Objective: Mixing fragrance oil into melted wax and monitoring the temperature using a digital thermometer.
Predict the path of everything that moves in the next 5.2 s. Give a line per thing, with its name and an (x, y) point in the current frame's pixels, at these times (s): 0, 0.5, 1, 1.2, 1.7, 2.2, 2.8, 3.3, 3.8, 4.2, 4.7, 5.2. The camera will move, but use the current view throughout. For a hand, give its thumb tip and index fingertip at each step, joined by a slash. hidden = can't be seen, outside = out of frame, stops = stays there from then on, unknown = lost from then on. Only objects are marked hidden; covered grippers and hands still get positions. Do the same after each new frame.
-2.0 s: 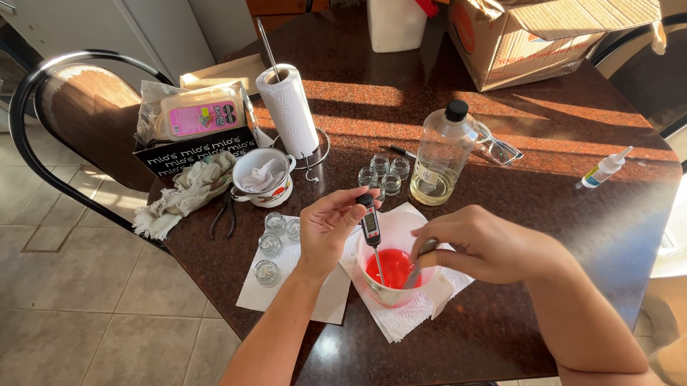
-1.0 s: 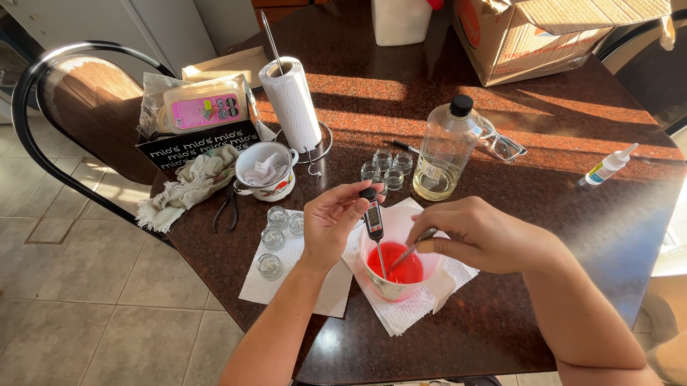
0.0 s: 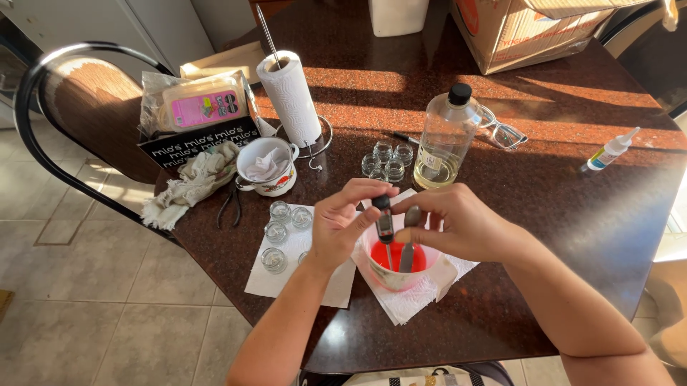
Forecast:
black digital probe thermometer: (384, 225) (419, 236) (419, 237) (426, 217) (437, 248) (434, 231) (424, 230) (424, 234) (420, 235) (420, 239) (444, 255) (424, 215)
metal table knife: (409, 242) (428, 247) (427, 250) (425, 236) (423, 257) (425, 249) (420, 250) (421, 250) (419, 252) (430, 245) (447, 261) (423, 244)
translucent plastic measuring jug: (399, 255) (399, 255) (398, 240) (401, 243) (408, 262) (399, 248) (398, 248) (398, 246) (405, 247) (417, 271) (410, 264) (417, 236)
white paper towel sheets: (411, 298) (411, 298) (411, 298) (411, 298) (411, 298) (411, 298) (411, 298) (411, 298) (449, 300) (433, 298) stops
left hand: (384, 211)/(385, 190) (365, 319)/(331, 219) (422, 295)/(377, 226) (419, 288)/(377, 224) (415, 295)/(377, 238) (411, 295)/(360, 220) (405, 327)/(367, 237) (385, 300)/(364, 295) (424, 290)/(440, 283) (390, 312)/(365, 325) (409, 314)/(372, 322) (420, 278)/(385, 298)
right hand: (397, 238)/(398, 219) (420, 242)/(418, 238) (419, 250)/(412, 233) (425, 229)/(420, 215) (436, 258)/(432, 234) (435, 241)/(429, 219) (422, 237)/(417, 218) (425, 246)/(420, 223) (423, 245)/(414, 223) (427, 247)/(411, 228) (463, 259)/(440, 241) (418, 230)/(449, 232)

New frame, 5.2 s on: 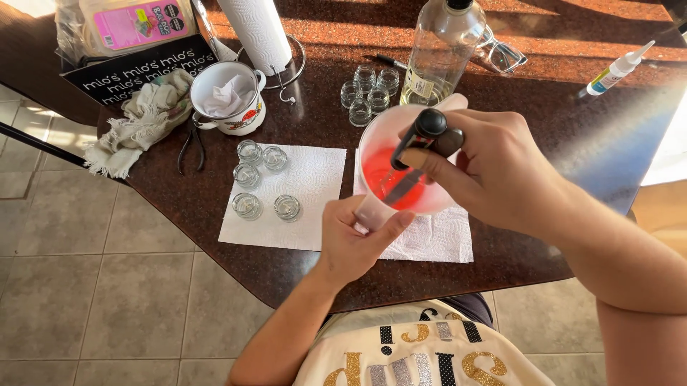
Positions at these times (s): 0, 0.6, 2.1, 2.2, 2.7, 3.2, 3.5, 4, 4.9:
black digital probe thermometer: (414, 143) (422, 169) (433, 201) (429, 208) (447, 187) (443, 191) (429, 205) (436, 189) (398, 148)
metal table knife: (413, 177) (416, 189) (412, 205) (406, 214) (421, 189) (418, 195) (404, 208) (411, 180) (407, 178)
translucent plastic measuring jug: (406, 167) (384, 182) (377, 186) (378, 186) (380, 187) (381, 187) (382, 186) (386, 190) (390, 181)
left hand: (409, 216)/(369, 239) (384, 225)/(355, 245) (417, 242)/(380, 262) (418, 240)/(377, 262) (415, 243)/(372, 266) (415, 243)/(374, 265) (418, 245)/(375, 265) (420, 247)/(376, 268) (385, 236)/(357, 227)
right hand: (408, 160)/(444, 162) (425, 184)/(421, 158) (432, 212)/(435, 187) (429, 221)/(432, 196) (444, 196)/(448, 172) (441, 201)/(443, 178) (431, 219)/(430, 192) (435, 200)/(436, 175) (397, 155)/(404, 156)

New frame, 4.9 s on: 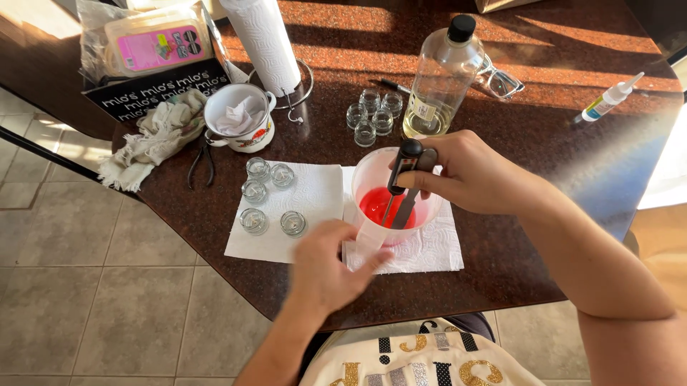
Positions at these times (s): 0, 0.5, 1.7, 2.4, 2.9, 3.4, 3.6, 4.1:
black digital probe thermometer: (403, 169) (382, 164) (358, 159) stops
metal table knife: (410, 198) (403, 189) (397, 163) (413, 175) (409, 178) (402, 174) (396, 166) (403, 164)
left hand: (389, 253)/(362, 244) (386, 150)/(386, 128) (354, 136)/(360, 119) stops
right hand: (401, 176)/(408, 177) (390, 173)/(395, 174) (398, 140)/(400, 142) (401, 143)/(409, 153) (397, 148)/(405, 155) (393, 150)/(401, 159) (394, 143)/(401, 151) (398, 135)/(406, 144)

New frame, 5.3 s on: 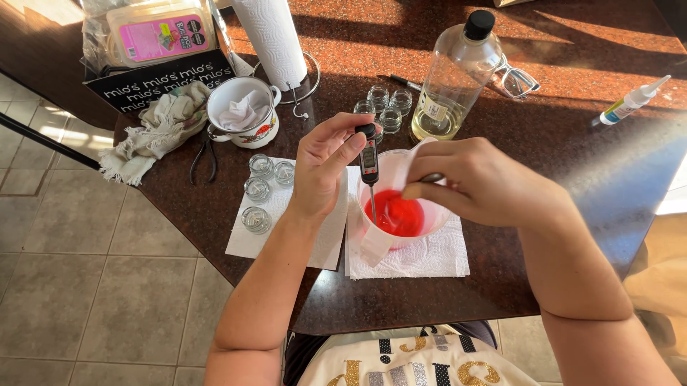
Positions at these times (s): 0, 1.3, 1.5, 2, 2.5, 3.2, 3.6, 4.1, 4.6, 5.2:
metal table knife: (419, 186) (419, 191) (427, 214) (429, 202) (416, 202) (414, 188) (409, 188) (411, 200) (428, 198) (420, 211)
right hand: (404, 190)/(404, 191) (409, 193)/(410, 192) (417, 219)/(418, 227) (412, 194)/(412, 199) (405, 208)/(405, 209) (407, 191)/(408, 194) (402, 190)/(402, 192) (404, 201)/(401, 204) (412, 189)/(412, 194) (411, 209)/(409, 216)

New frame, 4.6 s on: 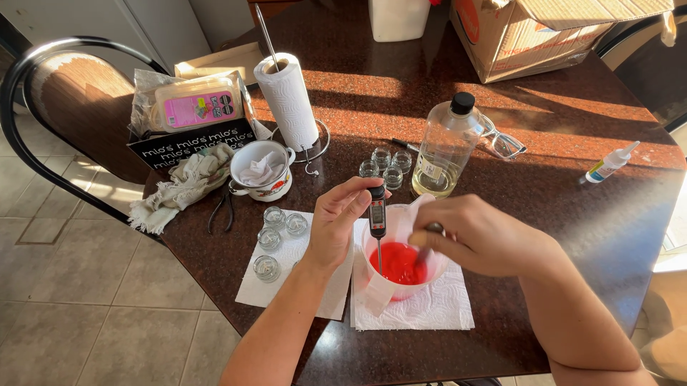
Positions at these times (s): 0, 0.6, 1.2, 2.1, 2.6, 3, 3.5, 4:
metal table knife: (425, 249) (418, 260) (419, 234) (411, 249) (426, 247) (419, 239) (422, 263) (418, 240)
right hand: (410, 240)/(411, 245) (410, 258)/(409, 264) (412, 228)/(413, 233) (409, 248)/(404, 254) (420, 243)/(415, 249) (410, 241)/(406, 242) (413, 264)/(411, 271) (413, 240)/(409, 244)

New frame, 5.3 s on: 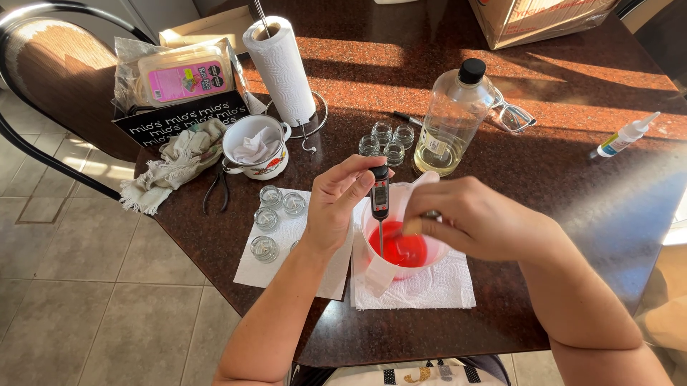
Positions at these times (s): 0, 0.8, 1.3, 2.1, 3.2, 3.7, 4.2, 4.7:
black digital probe thermometer: (379, 199) (385, 201) (400, 217) (377, 200) (394, 211) (394, 211) hidden hidden
metal table knife: (410, 226) (425, 233) (416, 244) (399, 240) (416, 264) stops
clear oil bottle with black cap: (452, 120) (452, 120) (452, 120) (452, 120) (469, 124) (503, 209) (509, 226) (504, 231)
left hand: (372, 178)/(382, 162) (375, 180)/(391, 163) (382, 251)/(357, 225) (366, 312)/(354, 284) (402, 179)/(403, 165) (493, 197)/(496, 179) (479, 222)/(519, 225) (435, 221)/(515, 236)
right hand: (407, 228)/(404, 230) (417, 210)/(411, 211) (399, 215)/(403, 216) (373, 187)/(360, 190) (436, 138)/(496, 86) (490, 266)/(498, 158) (497, 286)/(509, 176) (499, 294)/(501, 179)

